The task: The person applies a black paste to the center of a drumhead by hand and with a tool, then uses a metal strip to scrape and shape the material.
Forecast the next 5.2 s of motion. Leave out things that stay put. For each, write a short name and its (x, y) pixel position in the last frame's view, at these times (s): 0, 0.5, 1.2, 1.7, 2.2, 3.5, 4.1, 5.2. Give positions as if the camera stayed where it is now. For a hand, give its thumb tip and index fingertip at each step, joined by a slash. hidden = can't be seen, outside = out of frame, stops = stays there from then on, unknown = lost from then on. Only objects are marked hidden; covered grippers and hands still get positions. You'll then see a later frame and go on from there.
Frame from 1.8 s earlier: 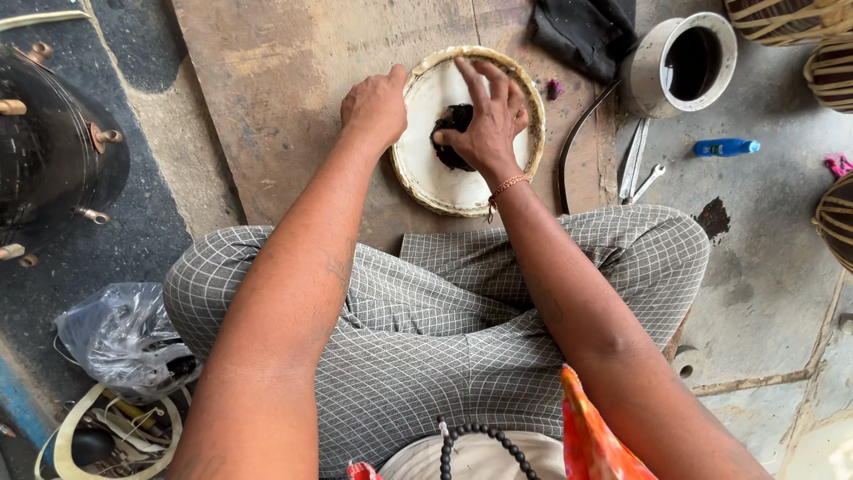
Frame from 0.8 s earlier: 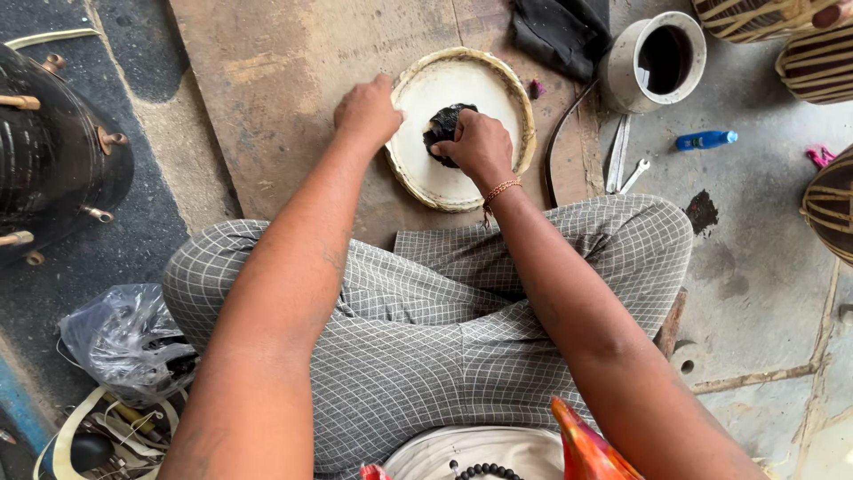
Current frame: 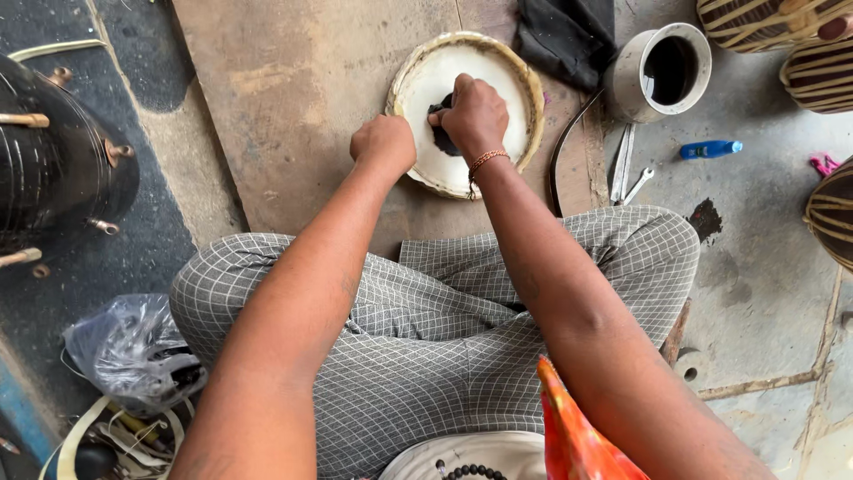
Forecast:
round white drumhead with black paste: (465, 115) (463, 109) (462, 124) (456, 126) (458, 127) (455, 130) (450, 123) (452, 107)
left hand: (398, 145)/(397, 139) (391, 116)/(382, 79) (392, 117)/(376, 89) (386, 114)/(387, 89) (393, 123)/(374, 91) (382, 116)/(383, 89) (386, 116)/(365, 88) (392, 106)/(372, 70)
right hand: (432, 119)/(460, 103) (430, 117)/(441, 94) (440, 155)/(445, 138) (423, 118)/(438, 101) (451, 135)/(470, 110) (437, 126)/(444, 101) (447, 129)/(460, 99) (444, 127)/(457, 96)

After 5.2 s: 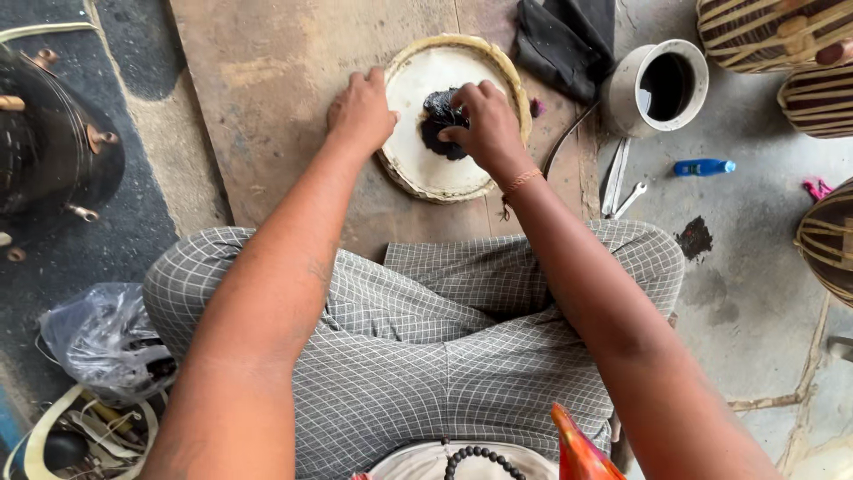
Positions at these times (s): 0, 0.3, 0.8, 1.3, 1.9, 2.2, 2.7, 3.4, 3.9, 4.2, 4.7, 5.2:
round white drumhead with black paste: (452, 117) (458, 124) (449, 163) (451, 155) (444, 152) (441, 156) (445, 158) (439, 156) (440, 153) (441, 137) (447, 142) (447, 147)
curved metal strip: (557, 147) (557, 147) (557, 147) (557, 147) (557, 147) (557, 147) (557, 147) (557, 147) (557, 147) (557, 147) (578, 174) (788, 70)
left hand: (391, 113)/(373, 75) (384, 111)/(388, 91) (385, 145)/(374, 121) (389, 111)/(400, 97) (375, 128)/(374, 96) (385, 112)/(385, 83) (389, 109)/(400, 93) (378, 104)/(381, 81) (383, 110)/(386, 86) (375, 111)/(359, 74) (557, 156)/(552, 149) (626, 82)/(617, 32)
right hand: (443, 138)/(457, 106) (428, 124)/(432, 102) (453, 106)/(470, 90) (436, 162)/(452, 140) (445, 125)/(468, 111) (439, 175)/(463, 148) (433, 129)/(451, 113) (451, 168)/(472, 147) (446, 130)/(470, 121) (484, 134)/(499, 125) (410, 191)/(416, 174) (402, 198)/(403, 178)

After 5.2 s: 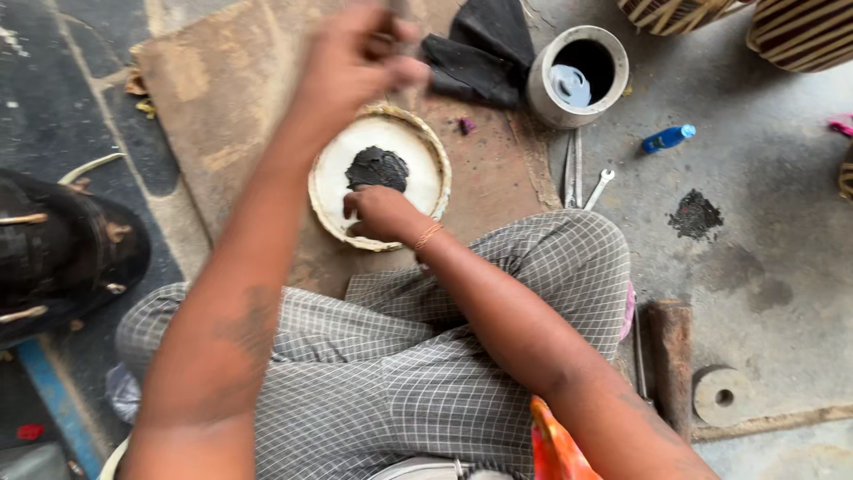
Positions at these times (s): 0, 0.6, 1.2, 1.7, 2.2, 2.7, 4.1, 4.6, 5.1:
curved metal strip: (397, 40) (291, 190) (312, 178) (320, 177) (260, 152) (330, 151) (299, 141) (342, 157) (289, 159)
left hand: (420, 81)/(396, 48) (342, 195)/(349, 178) (350, 191)/(353, 166) (352, 180)/(351, 156) (318, 150)/(311, 134) (345, 160)/(340, 165) (299, 139)/(293, 136) (336, 162)/(333, 157) (281, 151)/(278, 130)
right hand: (349, 227)/(349, 211) (416, 132)/(390, 243) (360, 146)/(380, 254) (335, 177)/(367, 290) (392, 149)/(378, 198) (368, 126)/(369, 132) (392, 187)/(371, 176) (358, 142)/(363, 150) (381, 174)/(390, 174)

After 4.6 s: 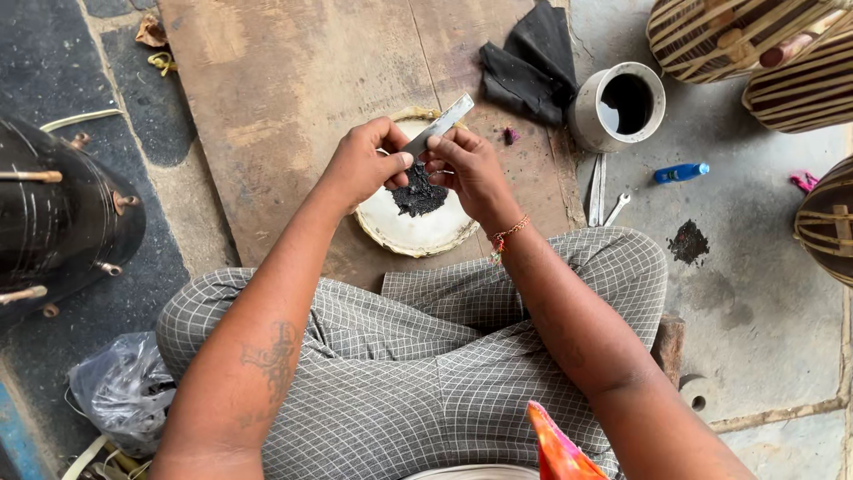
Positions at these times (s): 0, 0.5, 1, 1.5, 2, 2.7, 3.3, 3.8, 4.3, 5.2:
curved metal strip: (407, 152) (320, 148) (333, 164) stops
left hand: (410, 156)/(407, 151) (324, 136)/(325, 114) (354, 170)/(350, 150) (367, 184)/(355, 149) (366, 181)/(355, 149) (353, 176)/(355, 149) (354, 177)/(354, 149) (353, 170)/(357, 152) (361, 186)/(356, 151) (379, 167)/(370, 127)
right hand: (435, 140)/(436, 149) (430, 174)/(435, 176) (452, 195)/(419, 169) (469, 171)/(469, 182) (435, 193)/(434, 189) (431, 190)/(421, 185) (437, 180)/(426, 186) (468, 199)/(453, 179) (683, 263)/(714, 251) (457, 224)/(456, 177)

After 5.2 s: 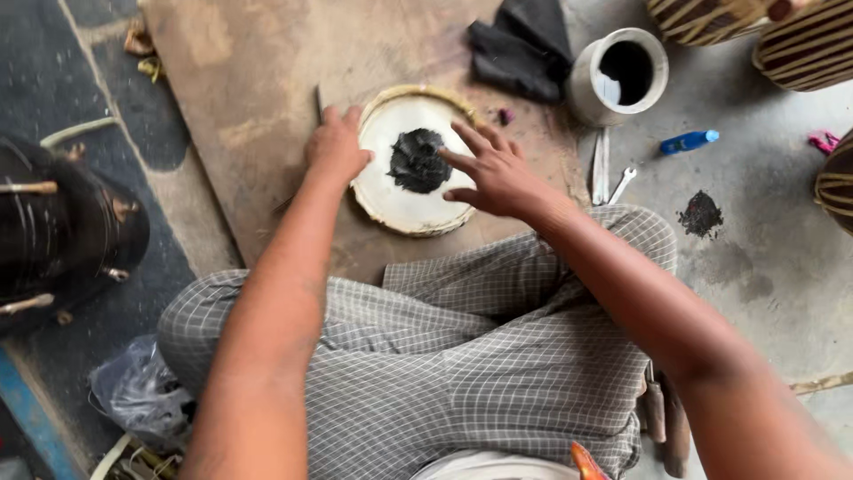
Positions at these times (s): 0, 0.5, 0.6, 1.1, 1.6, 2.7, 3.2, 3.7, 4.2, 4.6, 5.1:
round white drumhead with black paste: (420, 160) (420, 177) (427, 175) (422, 175) (425, 175) (427, 172) (424, 183) (422, 176) (423, 172) (430, 173) (432, 181)
left hand: (368, 152)/(355, 113) (361, 148)/(362, 121) (364, 148)/(364, 119) (367, 162)/(364, 124) (366, 150)/(369, 121) (365, 149)/(369, 121) (364, 162)/(352, 139) (358, 140)/(358, 133) (357, 149)/(357, 134) (364, 142)/(362, 129) (372, 170)/(361, 150)
right hand: (445, 200)/(442, 153) (424, 206)/(422, 165) (423, 209)/(419, 167) (410, 201)/(409, 166) (403, 198)/(400, 153) (400, 218)/(392, 182) (431, 182)/(427, 148) (395, 213)/(394, 174) (404, 193)/(408, 154) stops

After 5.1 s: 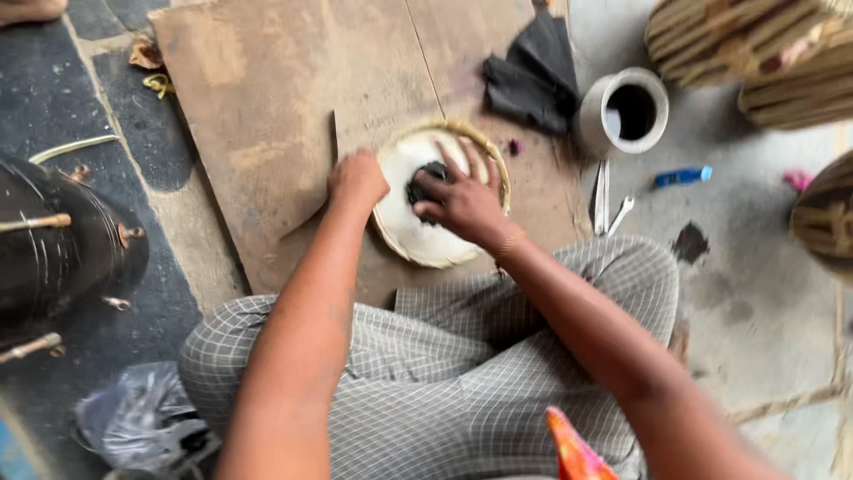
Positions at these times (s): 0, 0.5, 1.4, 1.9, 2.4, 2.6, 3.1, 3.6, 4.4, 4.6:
left hand: (379, 181)/(367, 160) (381, 160)/(372, 149) (378, 175)/(371, 166) (376, 164)/(372, 151) (377, 168)/(372, 150) (376, 166)/(371, 149) (372, 167)/(369, 151) (372, 163)/(369, 149) (370, 173)/(361, 157) (382, 178)/(361, 161)
right hand: (422, 213)/(426, 172) (422, 217)/(425, 180) (440, 186)/(448, 148) (422, 218)/(424, 182) (421, 209)/(424, 169) (422, 224)/(420, 179) (423, 224)/(425, 182) (416, 228)/(418, 181) (426, 201)/(424, 174) (446, 191)/(445, 166)

